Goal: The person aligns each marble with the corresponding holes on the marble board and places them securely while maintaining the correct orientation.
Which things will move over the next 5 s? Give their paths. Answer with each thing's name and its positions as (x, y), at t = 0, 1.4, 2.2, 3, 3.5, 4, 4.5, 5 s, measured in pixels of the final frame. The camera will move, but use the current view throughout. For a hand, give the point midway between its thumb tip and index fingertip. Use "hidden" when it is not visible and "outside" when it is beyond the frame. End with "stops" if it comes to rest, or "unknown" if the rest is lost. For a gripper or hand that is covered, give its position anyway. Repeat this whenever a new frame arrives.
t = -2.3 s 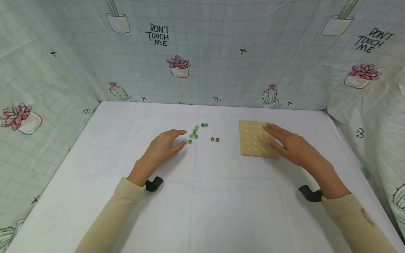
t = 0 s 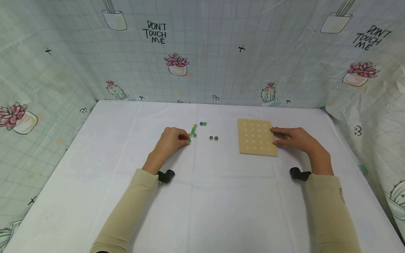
green glass marble: (189, 141) (204, 132) (224, 125) (242, 119) (245, 121) stops
left hand: (188, 142) (203, 133) (223, 126) (241, 119) stops

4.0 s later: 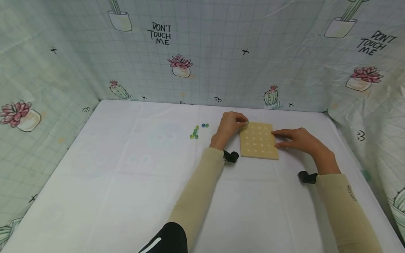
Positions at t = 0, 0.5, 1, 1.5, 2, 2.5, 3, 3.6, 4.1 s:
left hand: (247, 123) (247, 124) (244, 123) (224, 119) (203, 125) (196, 138) (195, 139) (199, 136) (202, 135)

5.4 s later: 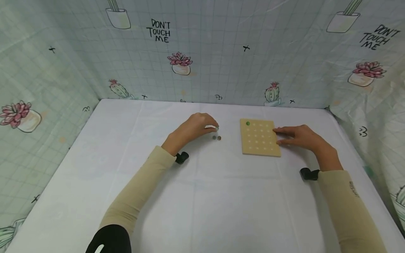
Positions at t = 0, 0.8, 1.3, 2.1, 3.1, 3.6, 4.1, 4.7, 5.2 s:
green glass marble: (218, 129) (235, 126) (251, 129) (251, 121) (255, 124) stops
left hand: (216, 130) (234, 126) (251, 129) (250, 121) (256, 123) (256, 123) (256, 122) (246, 117) (220, 116)

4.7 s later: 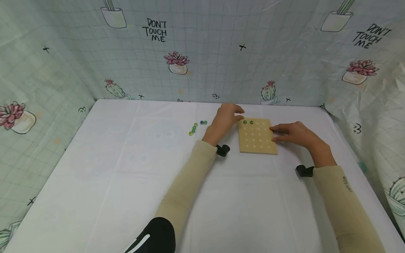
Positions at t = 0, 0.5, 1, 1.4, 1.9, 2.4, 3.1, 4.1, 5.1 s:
yellow-green glass marble: (190, 134) (190, 134) (190, 134) (190, 134) (191, 133) (190, 132) (192, 130) (192, 129) (220, 124)
left hand: (243, 116) (218, 115) (192, 123) (189, 132) (191, 134) (188, 134) (191, 131) (190, 131) (218, 125)

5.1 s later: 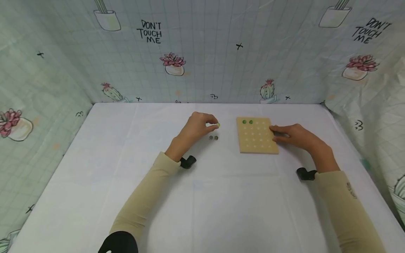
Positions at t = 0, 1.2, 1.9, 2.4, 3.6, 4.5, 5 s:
yellow-green glass marble: (218, 125) (255, 120) (261, 119) (257, 120) stops
left hand: (217, 126) (255, 121) (261, 119) (256, 120) (258, 122) (228, 112) (203, 117)

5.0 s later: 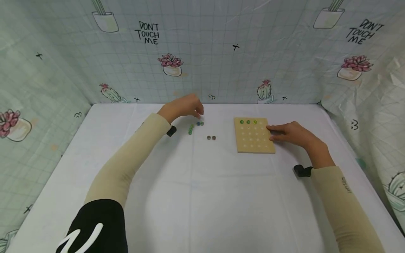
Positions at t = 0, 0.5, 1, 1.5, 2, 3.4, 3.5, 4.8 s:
yellow-green glass marble: (192, 126) (192, 126) (192, 126) (191, 126) (191, 126) (200, 123) (202, 123) (213, 123)
left hand: (200, 118) (192, 123) (192, 126) (190, 127) (189, 127) (199, 124) (200, 124) (212, 125)

